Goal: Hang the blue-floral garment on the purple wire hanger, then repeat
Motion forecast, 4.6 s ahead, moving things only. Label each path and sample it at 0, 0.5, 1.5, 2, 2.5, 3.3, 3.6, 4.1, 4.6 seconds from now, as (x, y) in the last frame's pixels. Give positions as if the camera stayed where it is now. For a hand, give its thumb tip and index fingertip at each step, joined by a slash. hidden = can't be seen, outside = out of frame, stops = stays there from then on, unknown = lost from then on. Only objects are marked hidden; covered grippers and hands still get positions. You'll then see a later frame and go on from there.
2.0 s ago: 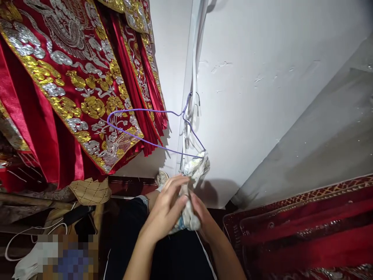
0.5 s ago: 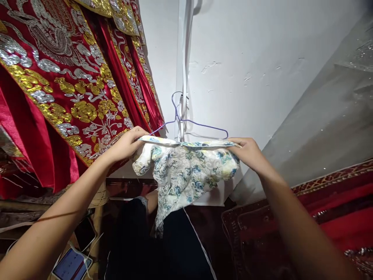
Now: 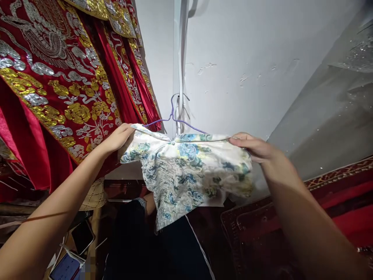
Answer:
blue-floral garment: (181, 173) (168, 176) (139, 220) (127, 235) (162, 168) (169, 173) (167, 174) (164, 173) (167, 170)
purple wire hanger: (174, 128) (171, 131) (139, 176) (123, 187) (190, 127) (178, 138) stops
left hand: (138, 131)/(140, 134) (132, 132)/(133, 132) (174, 168)/(170, 146) (178, 175)/(167, 146) (126, 154)/(143, 157) (177, 218)/(173, 201) (172, 215)/(167, 200) (174, 217)/(164, 201) (175, 211)/(176, 220)
right hand: (222, 143)/(216, 148) (223, 150)/(207, 152) (159, 178)/(158, 151) (158, 188)/(158, 159) (202, 156)/(210, 142) (186, 200)/(186, 202) (181, 200)/(187, 212) (184, 210)/(187, 221) (185, 153)/(183, 158)

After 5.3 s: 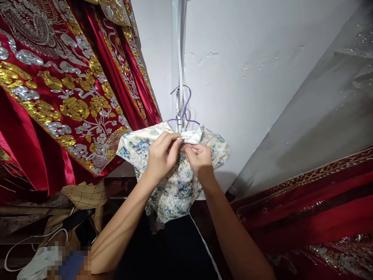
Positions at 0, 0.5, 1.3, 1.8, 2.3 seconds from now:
blue-floral garment: (174, 173) (175, 173) (174, 208) (172, 180) (175, 172)
purple wire hanger: (183, 124) (183, 124) (183, 124) (183, 124) (196, 129)
left hand: (181, 139)/(183, 139) (134, 175)/(136, 180) (172, 174)/(181, 165) (148, 183)/(145, 184) (149, 153)/(146, 155)
right hand: (184, 148)/(183, 154) (188, 192)/(185, 201) (176, 180)/(174, 181) (197, 143)/(196, 134) (208, 149)/(206, 154)

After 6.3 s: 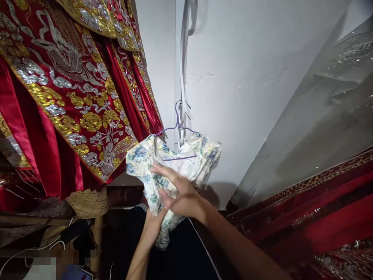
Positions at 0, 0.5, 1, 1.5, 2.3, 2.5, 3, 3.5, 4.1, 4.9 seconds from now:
blue-floral garment: (170, 175) (159, 180) (159, 181) (168, 172) (177, 177) (178, 177) (170, 169) (181, 198) (180, 230) (170, 186)
left hand: (167, 202)/(161, 192) (165, 215)/(161, 204) (168, 221)/(168, 209) (177, 211)/(177, 202) (177, 180)/(181, 169) (180, 150)/(183, 145) (118, 155)/(119, 157) (154, 191)/(156, 194) (168, 215)/(176, 198) (140, 161)/(143, 152)
right hand: (165, 191)/(157, 165) (173, 190)/(174, 201) (179, 196)/(180, 208) (174, 204)/(173, 218) (185, 148)/(182, 155) (183, 149)/(180, 156) (183, 185)/(181, 194) (195, 202)/(191, 212) (177, 242)/(175, 229) (197, 162)/(199, 166)

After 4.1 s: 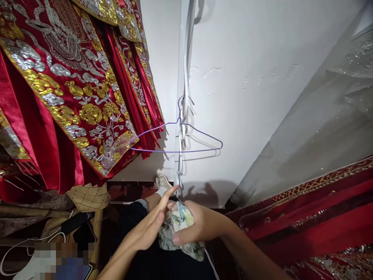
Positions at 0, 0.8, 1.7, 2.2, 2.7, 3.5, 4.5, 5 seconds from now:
blue-floral garment: (181, 227) (171, 183) (184, 174) (181, 173) (180, 174) (167, 215) (170, 162) (172, 171)
purple wire hanger: (178, 136) (178, 136) (180, 130) (179, 128) (180, 128) (170, 177) (196, 125) (185, 137)
left hand: (169, 212)/(177, 195) (141, 157)/(144, 148) (145, 134)/(144, 133) (145, 127)/(142, 137) (147, 132)/(141, 142) (159, 165)/(150, 164) (145, 167)/(153, 168) (170, 201)/(166, 190)
right hand: (177, 239)/(176, 226) (199, 159)/(202, 164) (232, 146)/(232, 146) unknown

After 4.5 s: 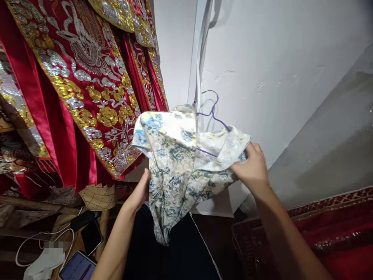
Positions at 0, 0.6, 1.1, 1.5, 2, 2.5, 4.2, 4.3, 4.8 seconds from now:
blue-floral garment: (180, 167) (182, 177) (176, 175) (178, 174) (179, 175) (184, 176) (181, 176) (182, 176) (193, 212)
purple wire hanger: (209, 131) (197, 142) stops
left hand: (155, 171)/(162, 172) (179, 207)/(174, 195) (165, 207)/(150, 197) (191, 220)/(192, 218) (188, 213)/(189, 217) (191, 223)/(194, 223) (122, 157)/(125, 157) (126, 162)/(128, 163) (169, 193)/(173, 197)
right hand: (227, 161)/(232, 146) (207, 194)/(204, 191) (192, 202)/(193, 218) (189, 212)/(188, 227) (221, 118)/(218, 130) (191, 159)/(196, 163) (201, 191)/(197, 202) (201, 193)/(197, 206) (221, 209)/(223, 224)

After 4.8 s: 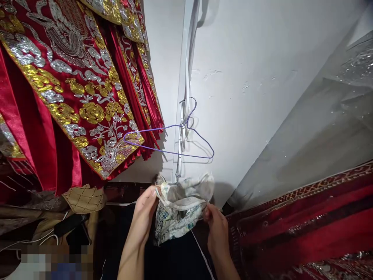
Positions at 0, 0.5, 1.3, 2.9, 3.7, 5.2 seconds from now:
blue-floral garment: (182, 206) (179, 210) (171, 193) (185, 175) (190, 218) (166, 171)
purple wire hanger: (176, 140) (176, 140) (176, 140) (187, 132) (169, 157) (180, 137)
left hand: (158, 189)/(163, 193) (169, 192)/(172, 174) (151, 188)/(145, 192) (148, 142)/(147, 143) (177, 140)/(179, 145) unknown
right hand: (209, 202)/(210, 216) (179, 211)/(180, 216) (204, 163)/(199, 158) (242, 154)/(224, 159) unknown

